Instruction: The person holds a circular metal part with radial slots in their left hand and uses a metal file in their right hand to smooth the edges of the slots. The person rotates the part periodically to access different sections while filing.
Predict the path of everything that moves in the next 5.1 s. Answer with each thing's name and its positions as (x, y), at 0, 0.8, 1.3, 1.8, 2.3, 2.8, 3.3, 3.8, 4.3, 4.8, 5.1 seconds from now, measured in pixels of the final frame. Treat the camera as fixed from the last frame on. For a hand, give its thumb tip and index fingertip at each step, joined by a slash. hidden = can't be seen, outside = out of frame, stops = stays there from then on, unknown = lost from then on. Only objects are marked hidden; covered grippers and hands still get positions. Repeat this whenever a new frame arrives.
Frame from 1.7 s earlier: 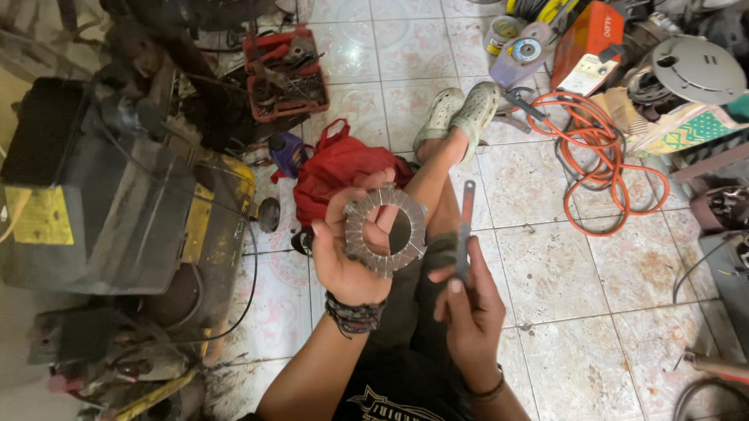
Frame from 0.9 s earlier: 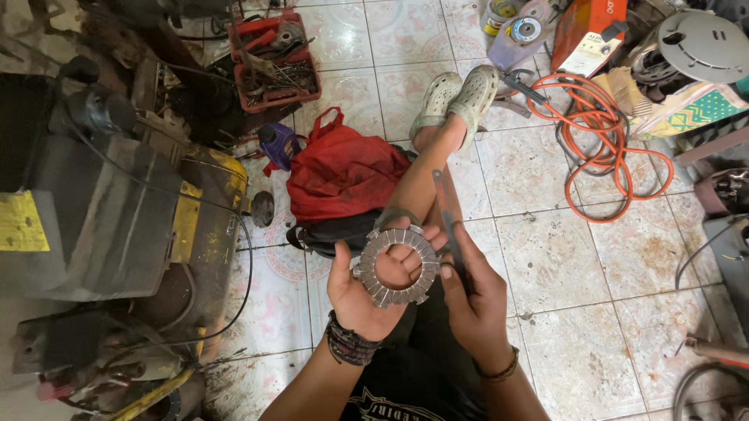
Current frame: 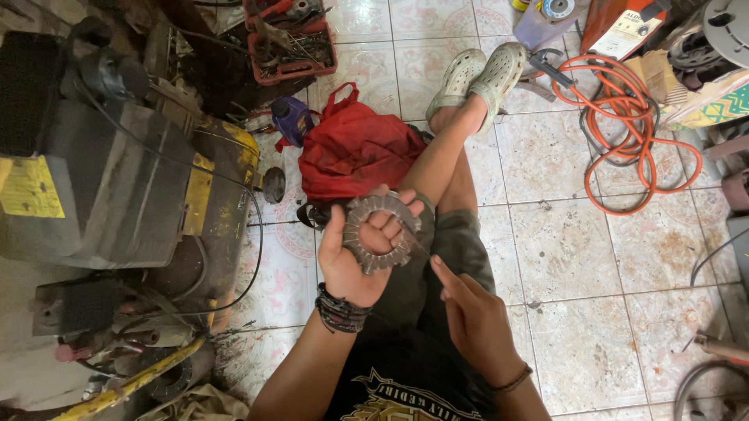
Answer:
slotted metal ring (clutch plate): (380, 233) (354, 216) (373, 218) (426, 238) (416, 227) (398, 215) (422, 226) (399, 202) (410, 211) (412, 213) (400, 200)
thin metal file (saw blade): (418, 243) (451, 258) (444, 255) (492, 215) (472, 219) (421, 256) (426, 248) (427, 252) (421, 235) (422, 235) (429, 247)
left hand: (336, 215)/(389, 194) (309, 201)/(358, 179) (320, 184)/(388, 177) (386, 181)/(462, 211) (368, 212)/(444, 191) (345, 202)/(404, 179) (385, 210)/(442, 195) (360, 192)/(400, 169) (373, 199)/(414, 175) (375, 204)/(415, 178) (360, 193)/(399, 162)
right hand: (453, 300)/(437, 265) (487, 316)/(470, 278) (472, 309)/(465, 276) (467, 268)/(503, 231) (450, 274)/(482, 239) (449, 312)/(441, 280) (454, 306)/(440, 274) (461, 308)/(445, 274) (451, 294)/(439, 263) (456, 296)/(441, 265) (462, 304)/(446, 272)

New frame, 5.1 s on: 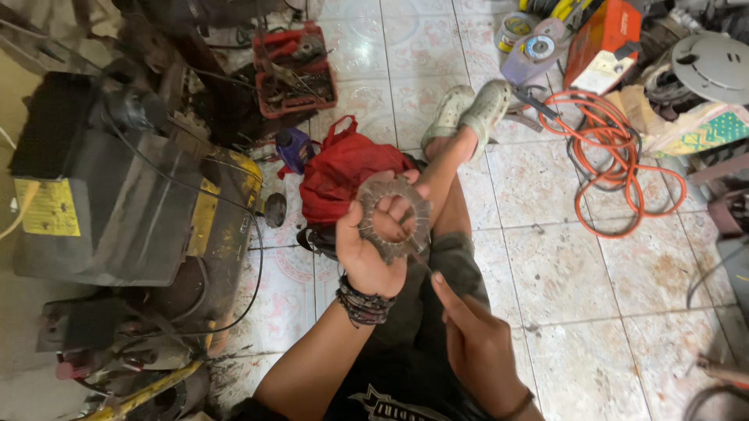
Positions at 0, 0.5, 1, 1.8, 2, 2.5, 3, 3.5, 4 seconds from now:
slotted metal ring (clutch plate): (393, 218) (367, 211) (375, 213) (384, 214) (394, 216) stops
left hand: (356, 211)/(392, 182) (324, 204)/(365, 173) (334, 205)/(377, 178) (345, 206)/(384, 180) (356, 210)/(397, 183) (358, 216)/(398, 187) (359, 215)/(397, 184) (357, 210)/(395, 177) (359, 216)/(395, 184)
right hand: (455, 317)/(438, 285) (461, 329)/(450, 298) (461, 325)/(441, 297) (461, 319)/(443, 291) (461, 311)/(440, 284) (463, 310)/(440, 280) (469, 309)/(445, 280) (470, 313)/(447, 283) (480, 321)/(448, 289)

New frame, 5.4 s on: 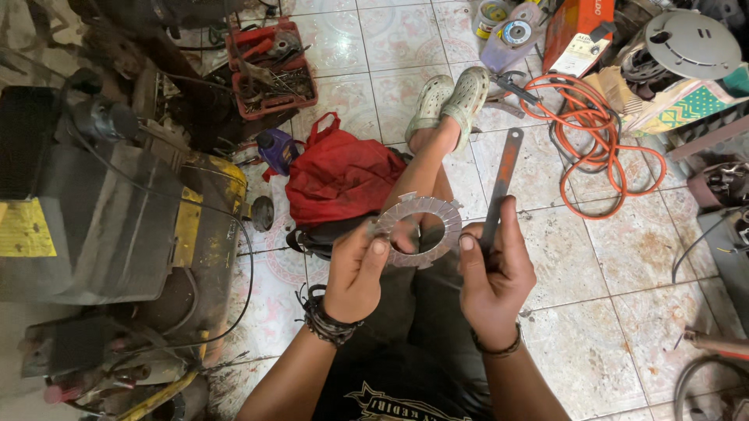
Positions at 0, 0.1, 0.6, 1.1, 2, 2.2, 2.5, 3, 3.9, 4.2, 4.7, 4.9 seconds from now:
slotted metal ring (clutch plate): (418, 230) (408, 228) (384, 216) (373, 221) (343, 209) (336, 207) (387, 235) (392, 245) (381, 242) (393, 243) (348, 215) (352, 208)
thin metal file (saw blade): (501, 191) (493, 199) (418, 227) (422, 238) (414, 255) (430, 248) (453, 215) (452, 211) (416, 251) (422, 244) (430, 261) (430, 250)
left hand: (375, 247)/(404, 242) (373, 240)/(393, 249) (363, 237)/(370, 243) (345, 234)/(369, 244) (314, 233)/(341, 236) (309, 228)/(336, 233) (359, 242)/(378, 257) (400, 266)/(409, 274) (388, 261)/(403, 262) (402, 263)/(418, 266) (357, 234)/(334, 269) (360, 228)/(335, 259)
right hand: (468, 248)/(511, 210) (483, 245)/(505, 207) (464, 275)/(435, 245) (451, 291)/(438, 262) (460, 309)/(429, 272) (464, 303)/(448, 269) (443, 268)/(464, 228) (452, 264)/(465, 226) (451, 301)/(432, 270) (450, 293)/(434, 264) (468, 317)/(447, 281) (464, 310)/(450, 274)

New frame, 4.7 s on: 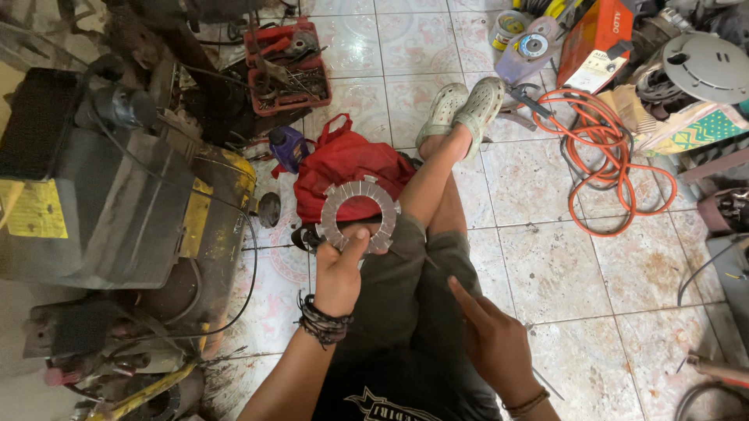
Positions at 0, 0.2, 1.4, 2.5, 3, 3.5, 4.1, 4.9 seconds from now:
slotted metal ring (clutch plate): (358, 216) (363, 209) (358, 211) (422, 230) (403, 219) (364, 199) (356, 199) (367, 211)
thin metal file (saw blade): (437, 267) (437, 256) (428, 264) (466, 234) (417, 254) (421, 265) (434, 262) (436, 268)
left hand: (366, 236)/(342, 269) (370, 230)/(343, 259) (364, 232)/(341, 268) (410, 261)/(418, 283) (393, 249)/(402, 270) (358, 232)/(358, 264) (362, 236)/(377, 258) (372, 249)/(392, 263)
right hand: (472, 325)/(453, 288) (469, 319)/(457, 281) (463, 324)/(445, 286) (458, 282)/(478, 246) (448, 310)/(433, 277) (455, 321)/(436, 284) (447, 314)/(449, 278) (447, 319)/(451, 281)

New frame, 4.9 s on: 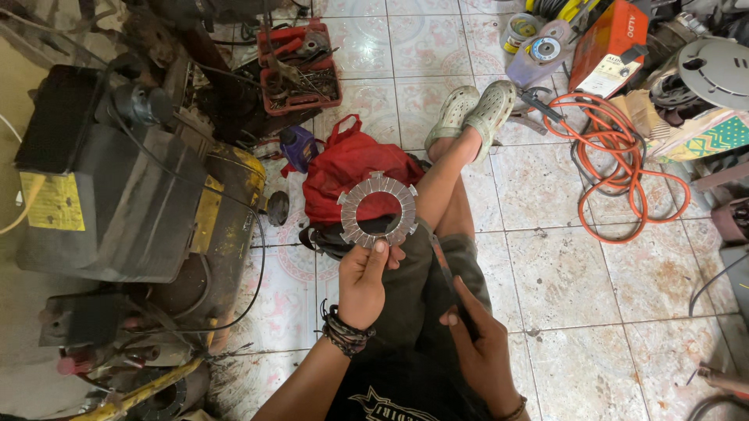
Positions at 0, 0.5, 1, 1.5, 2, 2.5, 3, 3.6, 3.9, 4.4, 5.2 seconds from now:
slotted metal ring (clutch plate): (378, 212) (390, 226) (384, 217) (387, 217) (392, 224) (355, 202) (414, 247) (412, 252) (389, 236) (392, 237) (384, 247)
thin metal file (saw blade): (445, 271) (422, 259) (426, 262) (423, 258) (411, 251) (443, 252) (476, 219) (469, 226) (454, 248) (432, 261) (423, 264)
left hand: (381, 250)/(401, 265) (391, 259)/(411, 271) (385, 252)/(403, 272) (388, 253)/(406, 275) (387, 257)/(398, 285) (360, 236)/(372, 269) (431, 290)/(432, 300) (423, 277)/(435, 269) (401, 260)/(405, 257) (405, 258)/(419, 265) (410, 266)/(407, 273)
right hand: (454, 322)/(459, 284) (447, 312)/(440, 281) (448, 316)/(443, 285) (445, 311)/(439, 281) (444, 309)/(429, 277) (445, 306)/(456, 268) (461, 273)/(487, 235) (457, 280)/(479, 244) (456, 295)/(461, 261) (453, 315)/(446, 284) (446, 317)/(435, 283)

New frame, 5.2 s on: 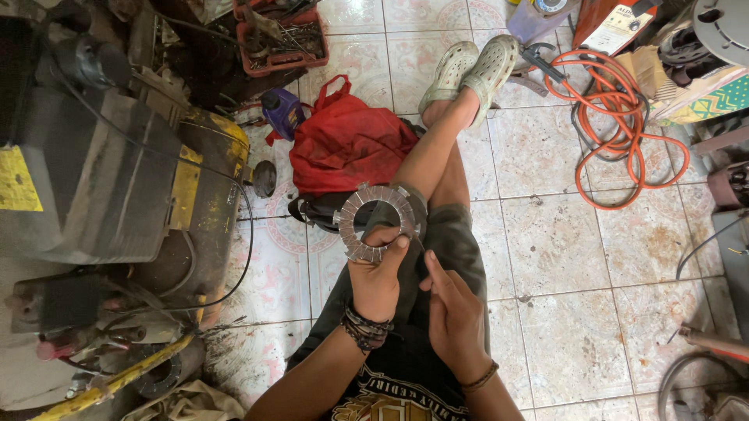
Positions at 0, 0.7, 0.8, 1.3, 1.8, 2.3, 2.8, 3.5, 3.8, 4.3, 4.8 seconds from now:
slotted metal ring (clutch plate): (377, 223) (361, 216) (366, 216) (382, 222) (387, 211) (400, 200) (402, 193) (396, 154) (403, 175) (404, 187) (408, 192)
thin metal file (saw blade): (419, 241) (407, 244) (410, 242) (413, 228) (420, 222) (434, 219) (440, 216) (462, 247) (457, 224) (447, 224) (450, 227)
left hand: (405, 243)/(402, 250) (393, 237)/(391, 241) (396, 236)/(393, 239) (411, 242)/(407, 246) (414, 233)/(414, 242) (426, 222)/(421, 228) (431, 215)/(428, 222) (429, 186)/(427, 194) (435, 203)/(428, 208) (435, 213)/(428, 218) (441, 216)/(435, 226)
right hand: (442, 295)/(432, 261) (437, 295)/(421, 262) (436, 294)/(424, 263) (438, 284)/(428, 250) (439, 280)/(430, 243) (447, 280)/(446, 244) (451, 277)/(449, 239) (462, 298)/(473, 265) (467, 284)/(469, 251) (461, 279)/(457, 248) (464, 280)/(460, 251)

